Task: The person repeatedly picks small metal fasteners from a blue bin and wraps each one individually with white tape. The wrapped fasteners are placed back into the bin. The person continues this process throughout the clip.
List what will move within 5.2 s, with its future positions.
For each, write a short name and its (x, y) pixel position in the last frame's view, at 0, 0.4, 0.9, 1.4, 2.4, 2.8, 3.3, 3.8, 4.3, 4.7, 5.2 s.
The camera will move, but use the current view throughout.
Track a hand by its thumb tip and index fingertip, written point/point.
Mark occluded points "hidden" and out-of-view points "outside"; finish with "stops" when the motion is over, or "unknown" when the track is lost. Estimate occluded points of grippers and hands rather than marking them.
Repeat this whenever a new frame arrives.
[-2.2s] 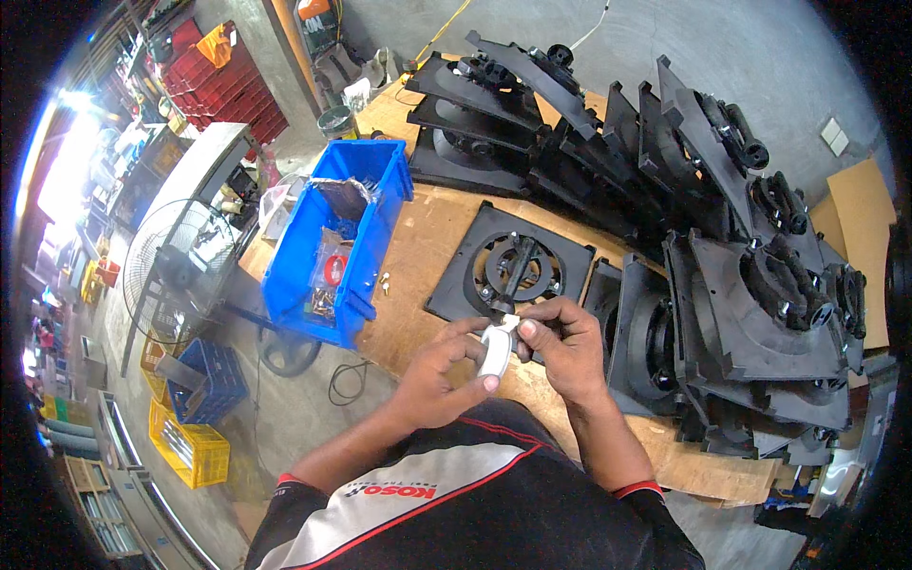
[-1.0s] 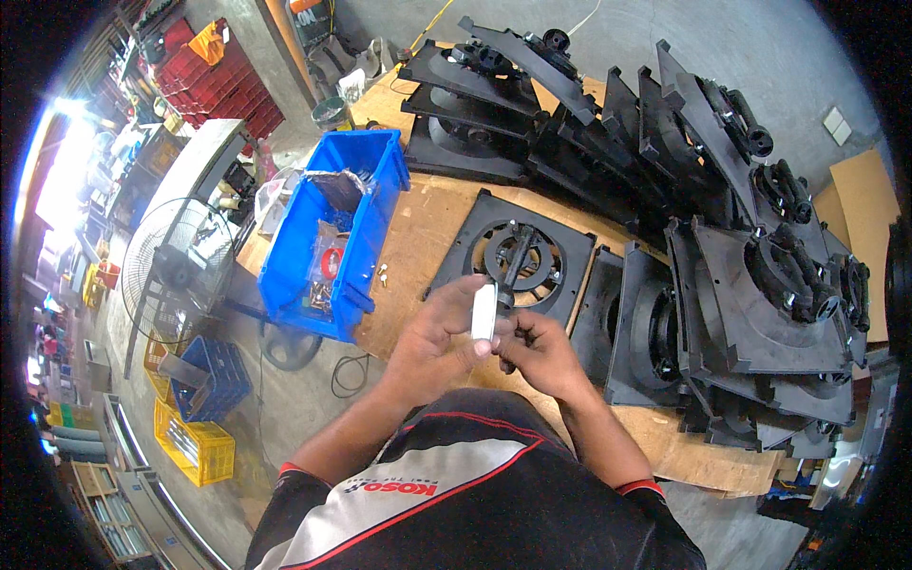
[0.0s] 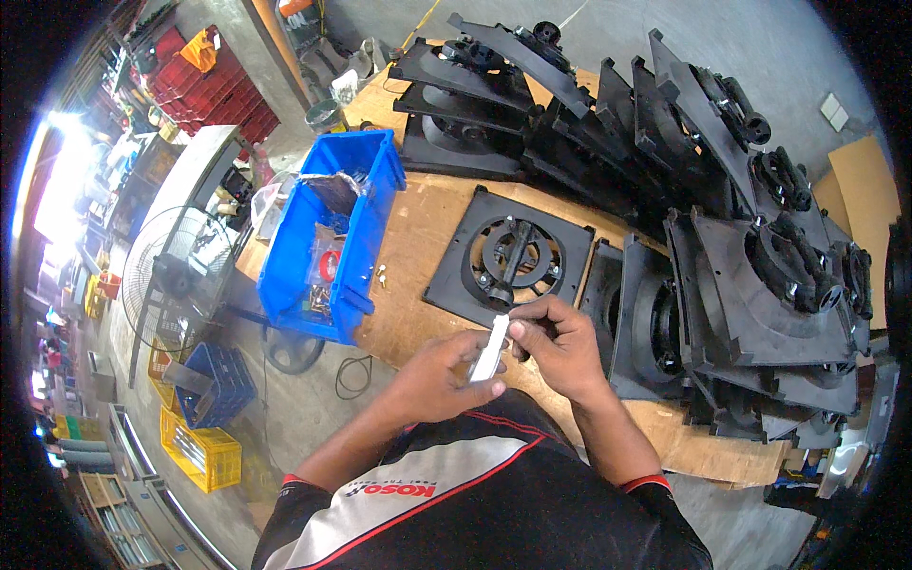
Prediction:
white thread seal tape roll: (484, 366) (471, 384) (469, 400) (463, 375) (473, 333) (477, 331) (458, 357) (415, 338) (373, 317) (332, 293) (328, 261)
small brass fitting: (507, 325) (504, 313) (509, 322) (512, 315) (511, 345) (511, 348) (492, 344) (456, 332) (413, 298) (371, 289) (365, 252)
left hand: (498, 386)/(499, 343) (473, 350)/(492, 360) (479, 365)/(493, 376) (497, 366)/(497, 366) (496, 354)/(495, 333) (505, 362)/(506, 331) (485, 356)/(478, 332) (453, 340)/(459, 342) (402, 307)/(401, 285) (356, 302)/(354, 277) (347, 271)/(346, 260)
right hand: (511, 326)/(509, 320) (509, 332)/(504, 314) (515, 338)/(512, 327) (515, 330)/(521, 321) (525, 324)/(513, 337) (517, 321)/(505, 351) (494, 349)/(495, 335) (459, 338)/(466, 320) (422, 300)/(422, 302) (378, 302)/(377, 279) (370, 268)/(371, 251)

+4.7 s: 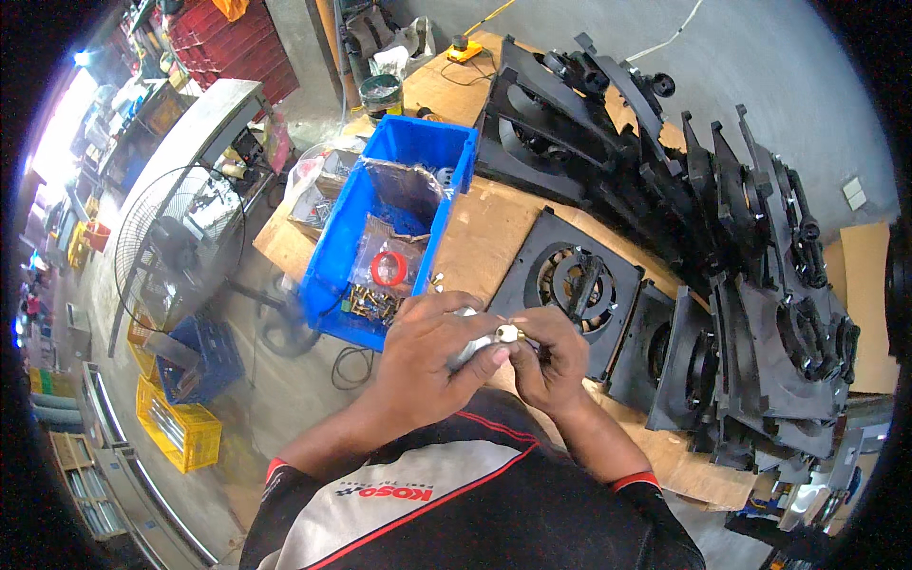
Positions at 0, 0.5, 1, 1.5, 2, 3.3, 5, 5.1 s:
white thread seal tape roll: (467, 335) (460, 294) (465, 296) (469, 299) (468, 301) (471, 292) hidden hidden
small brass fitting: (510, 333) (509, 292) (513, 299) (503, 304) (497, 320) (504, 327) hidden hidden
left hand: (503, 351)/(496, 320) (491, 314)/(485, 298) (502, 311)/(497, 293) (494, 317)/(492, 292) (487, 321)/(492, 297) (494, 339)/(502, 307) (349, 356)/(354, 357) (349, 355)/(354, 355)
right hand: (503, 343)/(513, 321) (501, 306)/(514, 291) (515, 313)/(509, 306) (519, 300)/(494, 317) (510, 306)/(498, 342) (513, 309)/(488, 342) (384, 274)/(384, 267) (370, 296)/(365, 291)

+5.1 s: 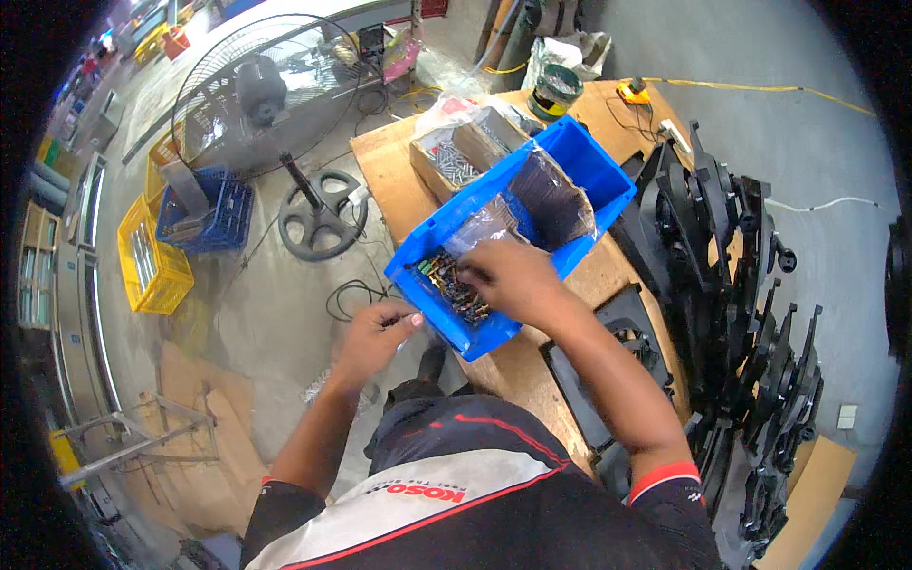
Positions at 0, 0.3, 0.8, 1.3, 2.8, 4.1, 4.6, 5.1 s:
white thread seal tape roll: hidden hidden (439, 323) (540, 359) (567, 369) hidden (550, 365) (549, 363)
small brass fitting: hidden hidden (471, 320) (563, 358) (579, 365) (584, 346) stops
left hand: (418, 320)/(418, 320) (396, 333)/(396, 335) (449, 343)/(449, 329) (569, 336)/(566, 337) (569, 385)/(576, 358) (574, 348)/(571, 343) (573, 341)/(569, 346) (571, 338)/(567, 346)
right hand: (477, 277)/(471, 268) (462, 281)/(461, 276) (473, 338)/(477, 319) (573, 356)/(577, 318) (582, 369)/(594, 354) (584, 355)/(589, 344) (577, 357)/(592, 340) (579, 356)/(588, 347)

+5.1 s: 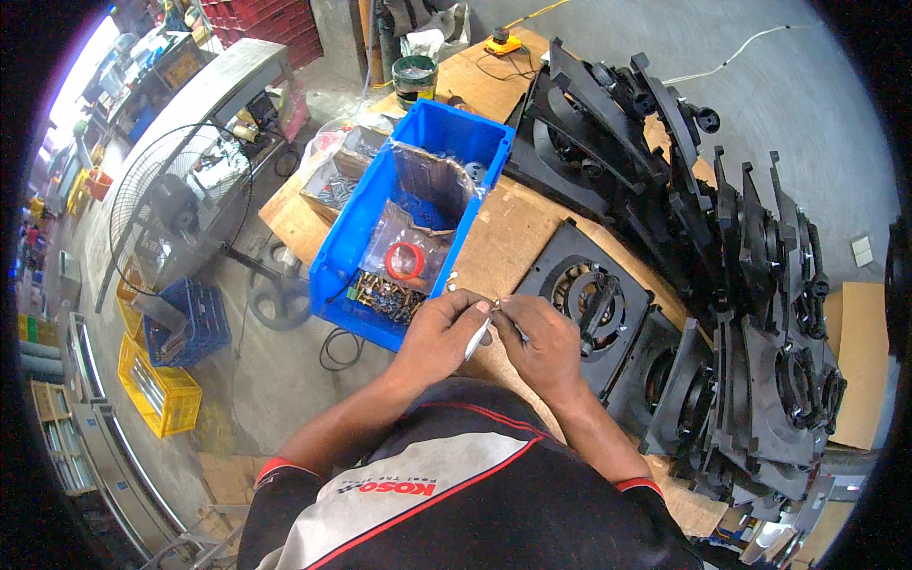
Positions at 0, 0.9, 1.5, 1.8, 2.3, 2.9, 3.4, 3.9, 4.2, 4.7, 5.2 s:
white thread seal tape roll: (476, 339) hidden hidden (470, 323) (478, 328) (487, 333) (492, 340) (500, 306) (493, 297) stops
small brass fitting: (496, 305) (503, 319) (499, 305) (500, 308) (493, 312) (499, 322) (506, 323) (507, 319) (506, 322) stops
left hand: (484, 307)/(490, 316) (495, 325)/(493, 317) (497, 315)/(492, 307) (495, 317)/(492, 298) (490, 327)/(488, 308) (498, 349)/(496, 301) (490, 330)/(504, 310) (500, 325)/(512, 317) (501, 332)/(500, 312) stops
right hand: (497, 321)/(502, 309) (509, 322)/(506, 315) (505, 308)/(501, 302) (506, 314)/(506, 301) (496, 333)/(496, 312) (507, 327)/(499, 315) (511, 328)/(501, 315) (513, 328)/(511, 307) (512, 326)/(504, 314) (511, 320)/(496, 332) (509, 332)/(505, 318)

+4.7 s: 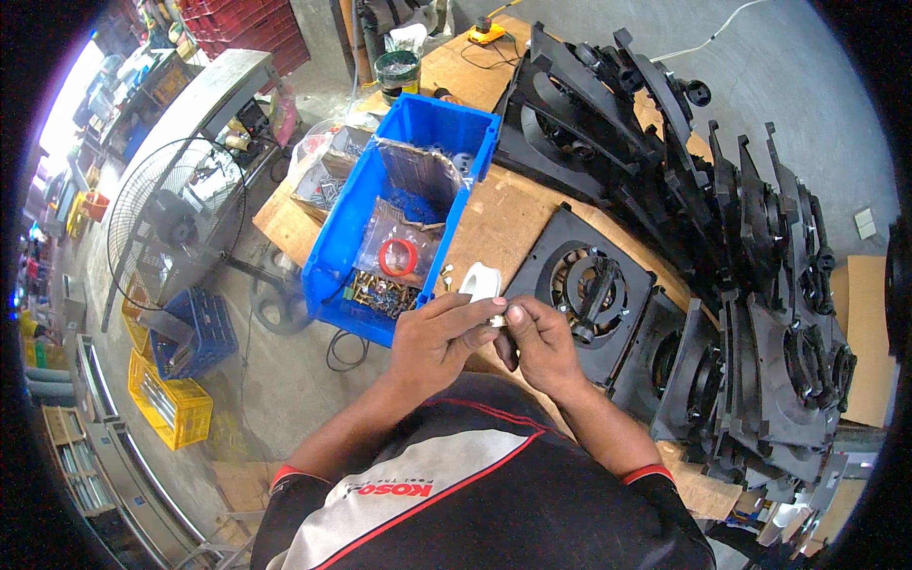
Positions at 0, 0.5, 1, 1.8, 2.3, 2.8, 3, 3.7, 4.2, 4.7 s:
white thread seal tape roll: (480, 282) (481, 287) (494, 293) (486, 301) (495, 336) (495, 306) (498, 307) (489, 338) hidden hidden
small brass fitting: (499, 321) (498, 317) (501, 322) (497, 325) (517, 315) (512, 326) stops
left hand: (491, 332)/(496, 301) (488, 328)/(491, 301) (499, 341)/(500, 305) (500, 340)/(496, 312) (508, 348)/(502, 326) (506, 339)/(500, 314) (507, 343)/(505, 314) (503, 344)/(498, 334) (498, 344)/(491, 342) (507, 338)/(501, 316)
right hand: (503, 311)/(490, 324) (501, 323)/(497, 309) (510, 319)/(504, 331) (506, 325)/(511, 321) (529, 312)/(527, 317) (527, 316)/(512, 336) (531, 313)/(505, 336) (516, 329)/(515, 323) (512, 332)/(513, 324) (526, 323)/(520, 341)

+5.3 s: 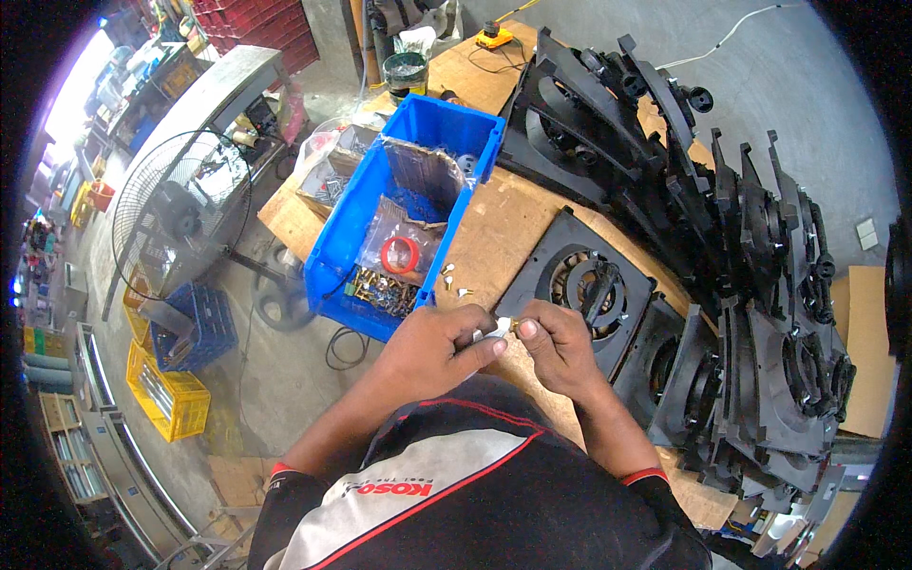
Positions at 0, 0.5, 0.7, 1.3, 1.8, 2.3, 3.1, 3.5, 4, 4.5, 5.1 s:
white thread seal tape roll: (484, 336) (490, 331) (490, 333) (483, 328) (484, 369) (483, 338) hidden hidden hidden hidden (371, 347)
small brass fitting: (509, 326) (512, 325) (513, 328) (508, 325) (506, 330) (514, 325) (508, 331) (501, 322) (532, 356) (566, 395) hidden
left hand: (498, 347)/(486, 334) (506, 341)/(507, 311) (504, 343)/(506, 311) (501, 336)/(495, 317) (500, 335)/(500, 331) (504, 343)/(495, 336) (494, 348)/(484, 332) (499, 341)/(489, 325) (483, 371)/(479, 362) (455, 370)/(448, 364) (348, 323)/(359, 329)
right hand: (519, 324)/(517, 330) (528, 309)/(515, 348) (531, 307)/(517, 348) (506, 331)/(509, 329) (501, 343)/(506, 323) (510, 336)/(514, 326) (496, 333)/(503, 342) (506, 316)/(498, 338) (481, 358)/(490, 372) (546, 388)/(541, 391) (469, 274)/(479, 261)

